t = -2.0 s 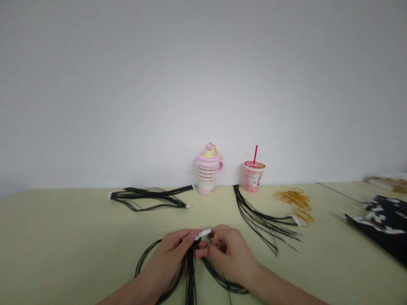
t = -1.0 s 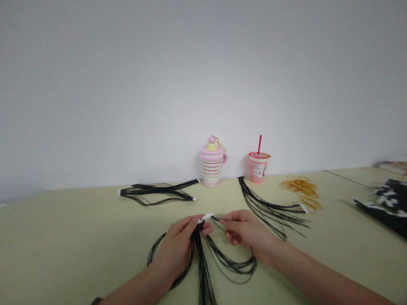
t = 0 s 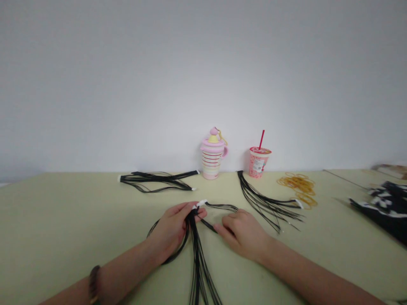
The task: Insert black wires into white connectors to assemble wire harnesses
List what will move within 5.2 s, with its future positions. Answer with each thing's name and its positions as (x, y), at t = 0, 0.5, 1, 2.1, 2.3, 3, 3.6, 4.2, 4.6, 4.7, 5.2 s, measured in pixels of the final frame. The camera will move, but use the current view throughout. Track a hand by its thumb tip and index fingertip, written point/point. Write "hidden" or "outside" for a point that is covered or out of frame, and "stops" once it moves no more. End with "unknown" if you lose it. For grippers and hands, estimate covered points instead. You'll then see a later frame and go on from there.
black wire harness with white connectors: (193, 216) (196, 217) (196, 215) (193, 214) (193, 214) (197, 219) (197, 219) (198, 219) (198, 219) (199, 221) (200, 224)
left hand: (198, 204)/(202, 203) (199, 206)/(205, 206) (199, 205)/(205, 202) (196, 204)/(201, 202) (196, 204)/(201, 202) (202, 207)/(207, 208) (201, 206)/(206, 208) (203, 207)/(209, 207) (203, 207)/(208, 209) (203, 208)/(210, 209) (205, 211)/(213, 216)
right hand: (217, 226)/(225, 234) (222, 217)/(228, 228) (207, 225)/(207, 238) (285, 149)/(282, 146) (281, 147)/(274, 145) (216, 220)/(220, 230) (216, 221)/(220, 231) (217, 219)/(220, 231) (218, 217)/(220, 231) (218, 220)/(222, 232) (219, 221)/(218, 231)

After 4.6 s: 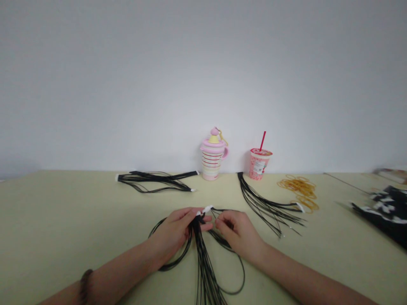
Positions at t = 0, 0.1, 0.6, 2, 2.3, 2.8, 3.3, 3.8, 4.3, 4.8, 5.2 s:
left hand: (201, 209)/(207, 211) (202, 210)/(209, 212) (203, 213)/(211, 219) (197, 207)/(201, 205) (198, 209)/(205, 206) (200, 209)/(206, 207) stops
right hand: (217, 220)/(219, 234) (217, 223)/(220, 235) (218, 224)/(216, 234) (224, 213)/(224, 216) (206, 236)/(207, 248) (208, 236)/(212, 251) (237, 200)/(232, 201) (260, 164)/(255, 162) (222, 226)/(223, 234) stops

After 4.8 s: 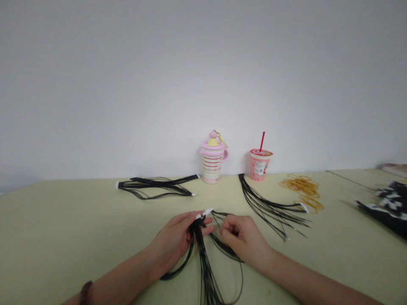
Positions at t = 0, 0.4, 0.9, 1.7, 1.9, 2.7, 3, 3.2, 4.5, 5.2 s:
black wire harness with white connectors: (196, 225) (197, 225) (198, 226) (203, 235) (204, 235) (193, 223) stops
left hand: (199, 214)/(206, 213) (201, 215)/(206, 214) (201, 214)/(207, 214) (209, 223)/(218, 227) (209, 223)/(218, 226) (199, 212)/(203, 214) (195, 210)/(200, 208) (196, 210)/(200, 207) (199, 213)/(205, 207) (197, 211)/(203, 210)
right hand: (224, 232)/(226, 241) (223, 231)/(226, 241) (224, 228)/(224, 241) (223, 233)/(218, 242) (223, 233)/(218, 242) (237, 203)/(237, 204) (236, 211)/(231, 205) (220, 240)/(212, 235) (209, 237)/(206, 239) (268, 163)/(265, 163)

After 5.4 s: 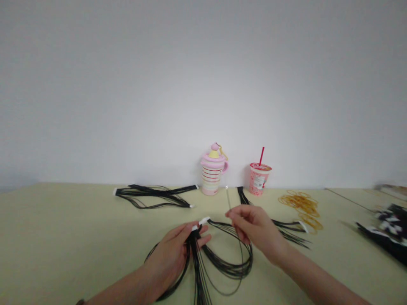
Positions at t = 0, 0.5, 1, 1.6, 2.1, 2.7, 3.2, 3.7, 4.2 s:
black wire harness with white connectors: (194, 236) (195, 237) (195, 238) (195, 238) (196, 238) (200, 243) (203, 251) (203, 250) (193, 239)
left hand: (197, 223)/(202, 223) (198, 225)/(203, 224) (198, 225)/(204, 224) (199, 225)/(204, 223) (198, 225)/(205, 224) (202, 230)/(209, 229) (207, 235)/(218, 237) (207, 235)/(217, 237) (200, 226)/(206, 227)
right hand: (232, 214)/(232, 221) (222, 252)/(227, 269) (221, 250)/(225, 268) (219, 247)/(223, 262) (219, 243)/(225, 263) (220, 242)/(223, 257) (223, 245)/(220, 249) (222, 247)/(217, 255) (237, 230)/(235, 223)

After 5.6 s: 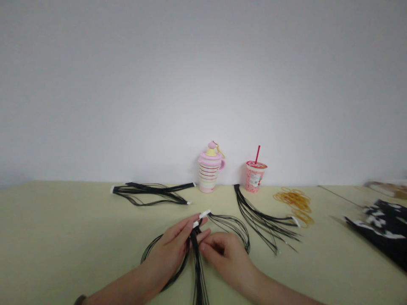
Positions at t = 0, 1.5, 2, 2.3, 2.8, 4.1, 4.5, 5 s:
black wire harness with white connectors: (195, 232) (193, 233) (192, 233) (192, 234) (192, 234) (194, 235) (195, 237) (197, 240)
left hand: (196, 223)/(203, 216) (195, 222)/(200, 222) (196, 222)/(200, 222) (196, 223)/(200, 222) (196, 222)/(201, 222) (197, 223)/(203, 222) (196, 226)/(202, 226) (201, 230)/(210, 230)
right hand: (202, 248)/(204, 263) (212, 237)/(215, 245) (217, 241)/(218, 248) (216, 241)/(218, 248) (217, 239)/(218, 247) (216, 237)/(217, 248) (215, 237)/(215, 248) (215, 241)/(209, 238)

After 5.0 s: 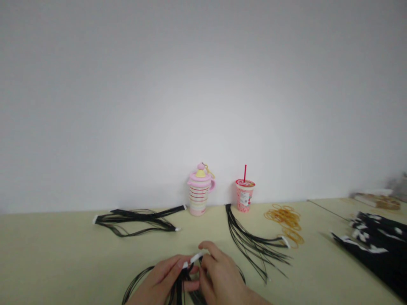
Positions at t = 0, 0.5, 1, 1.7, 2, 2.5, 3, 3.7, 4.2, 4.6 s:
black wire harness with white connectors: (184, 274) (182, 272) (181, 274) (181, 274) (178, 273) (181, 276) (177, 267) (179, 267) (176, 271) (176, 272)
left hand: (187, 261)/(198, 261) (186, 259)/(192, 266) (188, 259)/(193, 266) (184, 257)/(193, 262) (183, 259)/(190, 256) (184, 261)/(191, 258) (179, 254)/(186, 249) (179, 255)/(188, 247) (178, 255)/(187, 252) (178, 257)/(186, 253)
right hand: (204, 273)/(198, 270) (204, 268)/(197, 267) (199, 273)/(199, 275) (230, 275)/(227, 285) (237, 289)/(225, 299) outside (190, 289)/outside (186, 280)/(189, 304) (220, 235)/(214, 234) (249, 188)/(249, 188)

